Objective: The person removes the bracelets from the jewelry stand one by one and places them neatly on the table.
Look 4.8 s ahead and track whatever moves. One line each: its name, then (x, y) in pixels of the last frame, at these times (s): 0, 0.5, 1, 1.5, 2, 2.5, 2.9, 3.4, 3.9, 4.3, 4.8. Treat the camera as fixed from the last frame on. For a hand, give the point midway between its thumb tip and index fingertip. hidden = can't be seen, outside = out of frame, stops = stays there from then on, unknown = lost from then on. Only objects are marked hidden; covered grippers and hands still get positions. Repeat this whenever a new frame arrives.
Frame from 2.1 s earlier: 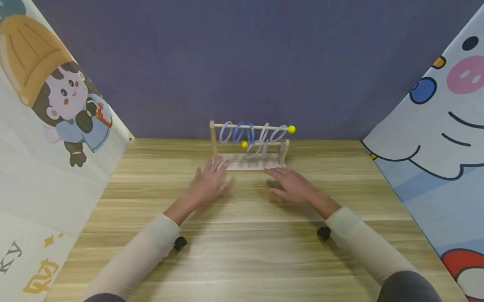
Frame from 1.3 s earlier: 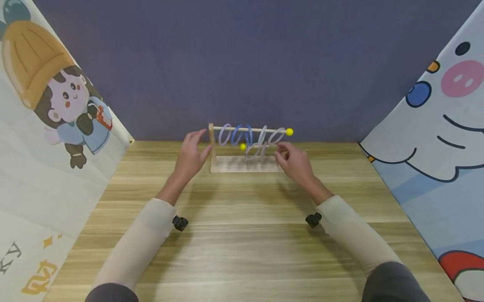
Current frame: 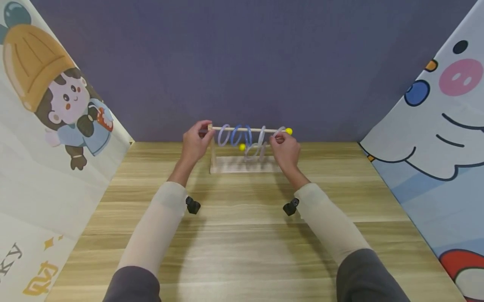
pale lilac bracelet: (278, 133) (277, 130) (284, 128) (292, 131) (295, 133) (290, 138) (277, 148) (259, 166) (250, 178) (243, 185) (241, 187)
right hand: (274, 136) (277, 134) (286, 133) (293, 133) (296, 137) (291, 145) (281, 156) (265, 177) (256, 187) (249, 193) (248, 195)

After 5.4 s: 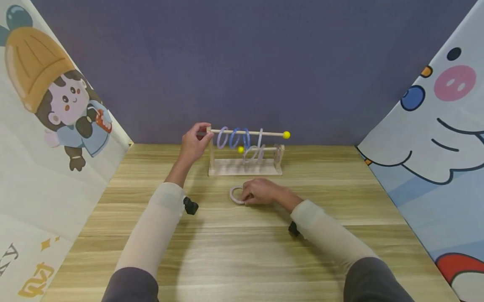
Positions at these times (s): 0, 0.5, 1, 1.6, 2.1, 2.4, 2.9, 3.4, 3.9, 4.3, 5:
right hand: (245, 206) (244, 207) (244, 205) (248, 174) (261, 145) (262, 142) (259, 141) (256, 140) (255, 141) (257, 141) (263, 140)

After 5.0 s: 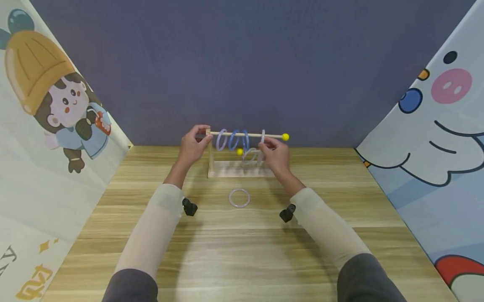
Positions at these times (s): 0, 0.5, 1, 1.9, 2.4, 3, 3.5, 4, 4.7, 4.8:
white bracelet: (262, 138) (269, 137) (274, 136) (285, 136) (289, 137) (289, 143) (280, 151) (267, 168) (260, 189) (260, 190)
right hand: (263, 141) (268, 140) (275, 139) (285, 138) (289, 140) (289, 147) (281, 159) (271, 179) (264, 200) (264, 201)

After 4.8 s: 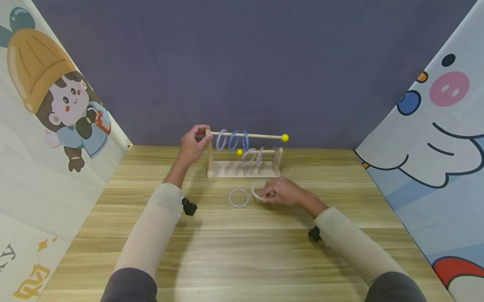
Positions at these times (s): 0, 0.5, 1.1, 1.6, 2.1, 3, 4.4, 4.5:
right hand: (263, 201) (263, 206) (264, 207) (263, 208) (265, 203) (258, 163) (247, 142) (246, 142)

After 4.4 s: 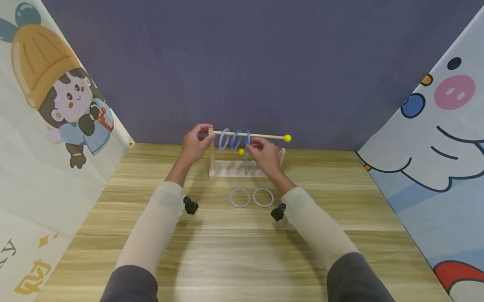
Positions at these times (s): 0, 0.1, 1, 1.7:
blue bracelet: (249, 139) (248, 139) (253, 135) (261, 130)
right hand: (249, 143) (249, 143) (254, 139) (262, 134)

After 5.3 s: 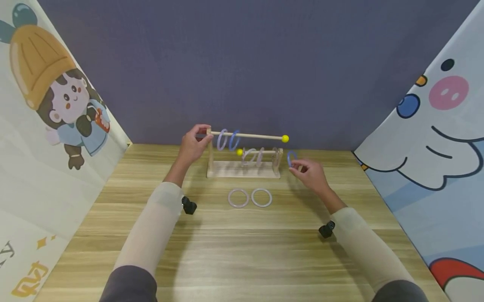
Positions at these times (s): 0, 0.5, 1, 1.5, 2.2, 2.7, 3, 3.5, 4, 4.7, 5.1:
blue bracelet: (291, 160) (283, 175) (281, 184) (281, 190) (282, 195) stops
right hand: (293, 168) (286, 186) (284, 195) (283, 201) (283, 206) (284, 207) (284, 205) (281, 191) (273, 176) (259, 162) (252, 154)

